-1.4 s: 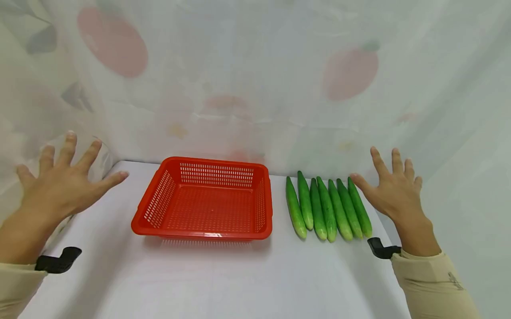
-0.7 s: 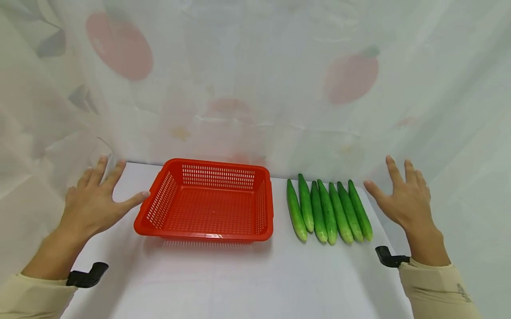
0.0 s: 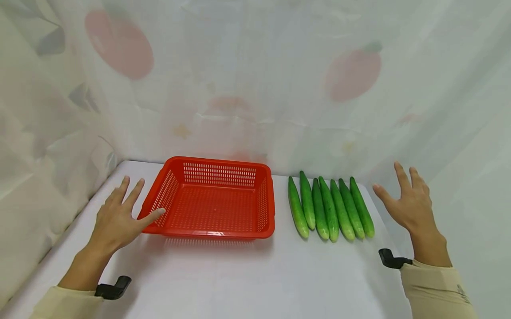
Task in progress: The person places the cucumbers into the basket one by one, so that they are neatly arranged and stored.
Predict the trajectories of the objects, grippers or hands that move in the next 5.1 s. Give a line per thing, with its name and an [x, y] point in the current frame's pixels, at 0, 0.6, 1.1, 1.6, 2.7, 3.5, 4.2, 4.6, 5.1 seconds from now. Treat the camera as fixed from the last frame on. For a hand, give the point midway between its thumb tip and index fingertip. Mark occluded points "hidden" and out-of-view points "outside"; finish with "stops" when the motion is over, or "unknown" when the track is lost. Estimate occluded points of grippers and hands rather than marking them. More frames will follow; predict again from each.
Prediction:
green cucumber: [362, 207] [362, 207] [362, 207] [362, 207] [362, 207] [365, 206] [372, 202] [368, 196] [358, 190]
left hand: [143, 195] [153, 203] [157, 208] stops
right hand: [385, 176] [386, 185] [385, 191] [383, 197] [364, 207] [364, 211] [372, 207] [370, 202] [362, 196]

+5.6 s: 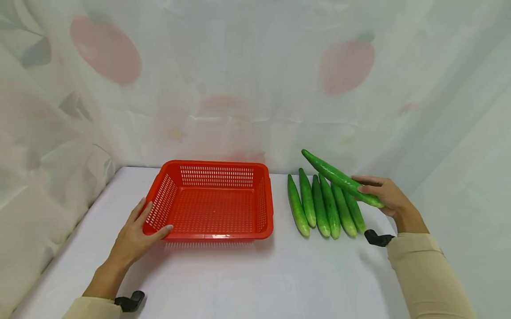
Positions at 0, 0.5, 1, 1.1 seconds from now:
green cucumber: [341, 179] [321, 170] [293, 161] [287, 160]
right hand: [351, 183] [333, 174] [307, 164] [300, 162]

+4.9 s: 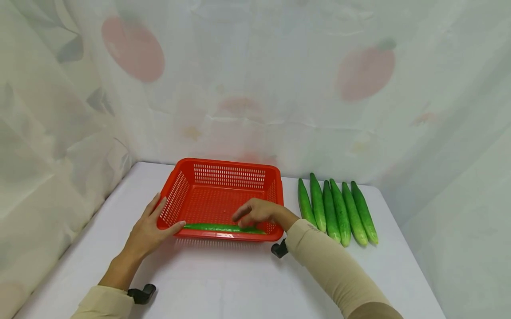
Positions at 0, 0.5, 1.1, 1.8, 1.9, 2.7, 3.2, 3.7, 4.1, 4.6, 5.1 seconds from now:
right hand: [230, 224] [232, 213] [251, 207] [277, 210] [283, 209] [335, 196] [363, 192] [376, 191] [379, 196] [377, 196] [367, 198]

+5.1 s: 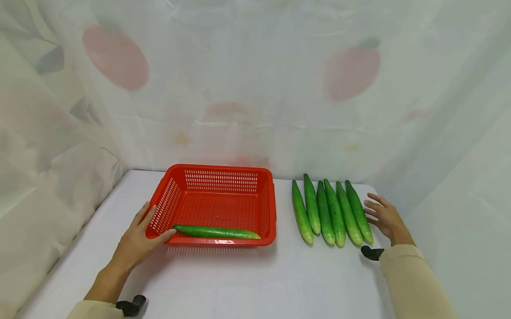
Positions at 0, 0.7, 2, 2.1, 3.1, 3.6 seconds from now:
green cucumber: [359, 212] [359, 211] [364, 202] [362, 200] [323, 179] [289, 169]
right hand: [361, 197] [353, 201] [360, 194] [359, 192] [321, 174] [289, 164]

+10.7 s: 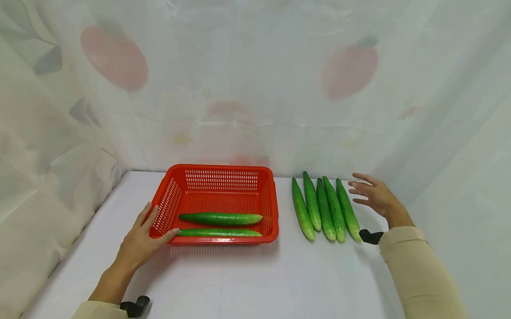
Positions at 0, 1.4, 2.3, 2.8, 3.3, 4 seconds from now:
green cucumber: [348, 210] [348, 210] [348, 210] [349, 210] [348, 201] [339, 188]
right hand: [348, 179] [344, 198] [342, 202] [344, 202] [343, 192] [334, 183]

